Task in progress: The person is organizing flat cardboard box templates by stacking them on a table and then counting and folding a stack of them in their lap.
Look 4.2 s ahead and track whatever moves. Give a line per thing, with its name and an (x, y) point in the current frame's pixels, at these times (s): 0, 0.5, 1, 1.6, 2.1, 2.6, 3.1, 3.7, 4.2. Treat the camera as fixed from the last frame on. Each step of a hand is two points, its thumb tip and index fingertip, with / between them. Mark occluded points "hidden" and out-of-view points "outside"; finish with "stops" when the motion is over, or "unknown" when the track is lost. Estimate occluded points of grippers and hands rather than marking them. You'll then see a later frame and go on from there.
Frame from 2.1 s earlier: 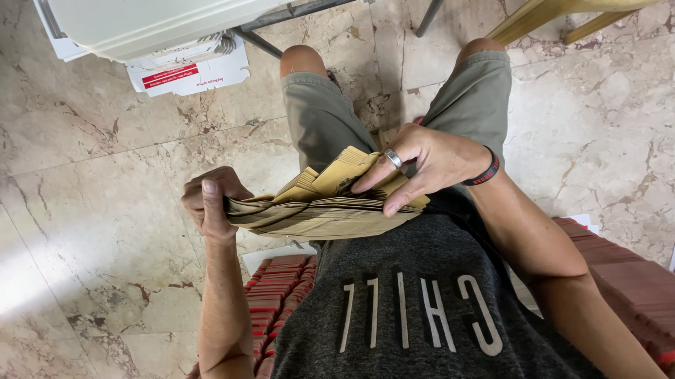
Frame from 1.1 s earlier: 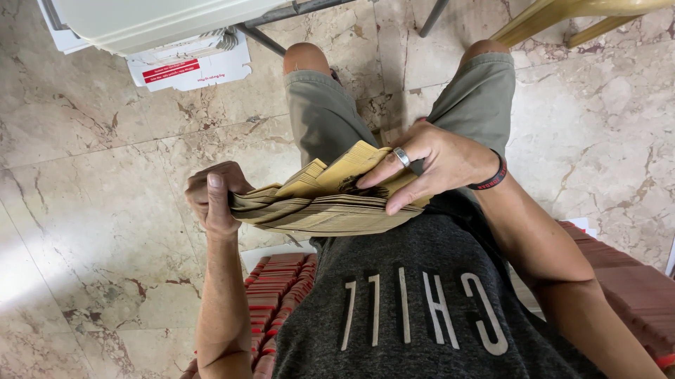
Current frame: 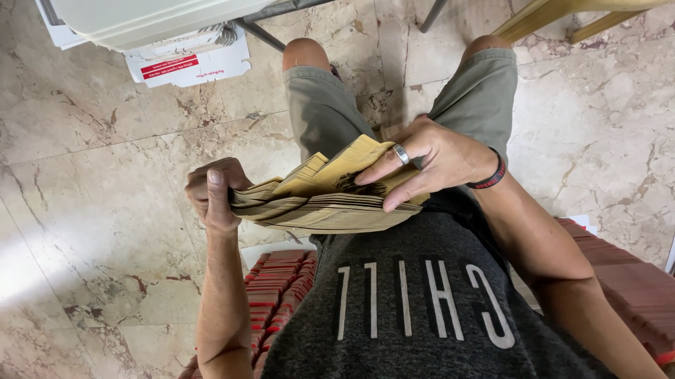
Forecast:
right hand: (386, 210)/(359, 180) (384, 184)/(361, 179) (386, 213)/(358, 183) (383, 184)/(357, 174) (383, 211)/(359, 182) (379, 192)/(356, 173) (374, 201)/(348, 180) (370, 191)/(350, 176) (375, 224)/(352, 180)

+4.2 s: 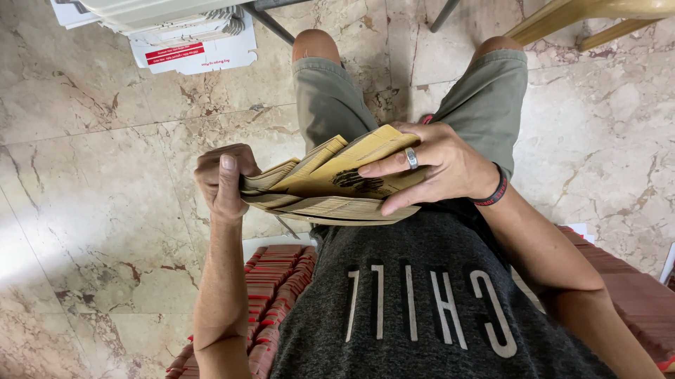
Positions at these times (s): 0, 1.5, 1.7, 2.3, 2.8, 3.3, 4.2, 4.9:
right hand: (383, 217)/(363, 171) (385, 219)/(364, 160) (378, 220)/(357, 160) (378, 214)/(356, 169) (379, 211)/(358, 171) (382, 209)/(360, 173) (383, 223)/(354, 182) (383, 214)/(351, 188)

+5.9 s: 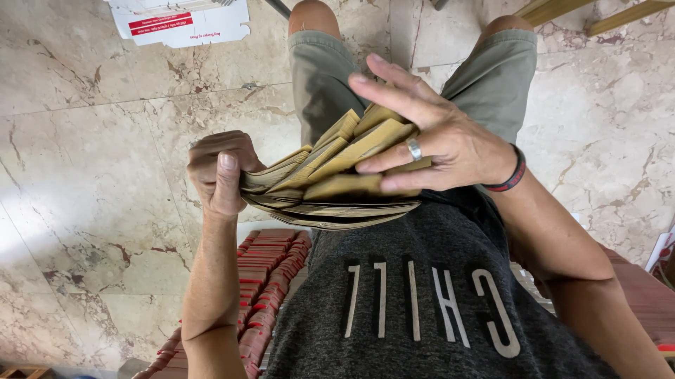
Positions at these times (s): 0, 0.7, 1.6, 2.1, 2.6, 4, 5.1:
right hand: (380, 181)/(360, 161) (380, 209)/(353, 166) (383, 189)/(347, 172) (378, 202)/(349, 167) (361, 169)/(348, 163) (376, 222)/(347, 172) (366, 175)/(338, 172)

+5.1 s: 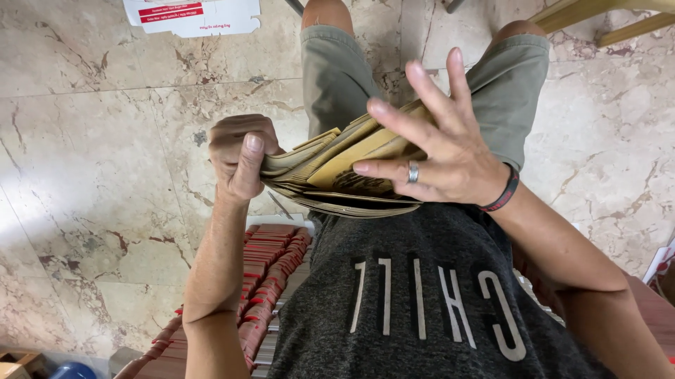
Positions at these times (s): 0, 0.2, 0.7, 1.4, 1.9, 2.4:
right hand: (378, 169)/(351, 165) (391, 198)/(355, 163) (379, 211)/(357, 161) (376, 223)/(353, 170) (377, 206)/(355, 167) (376, 185)/(359, 164)

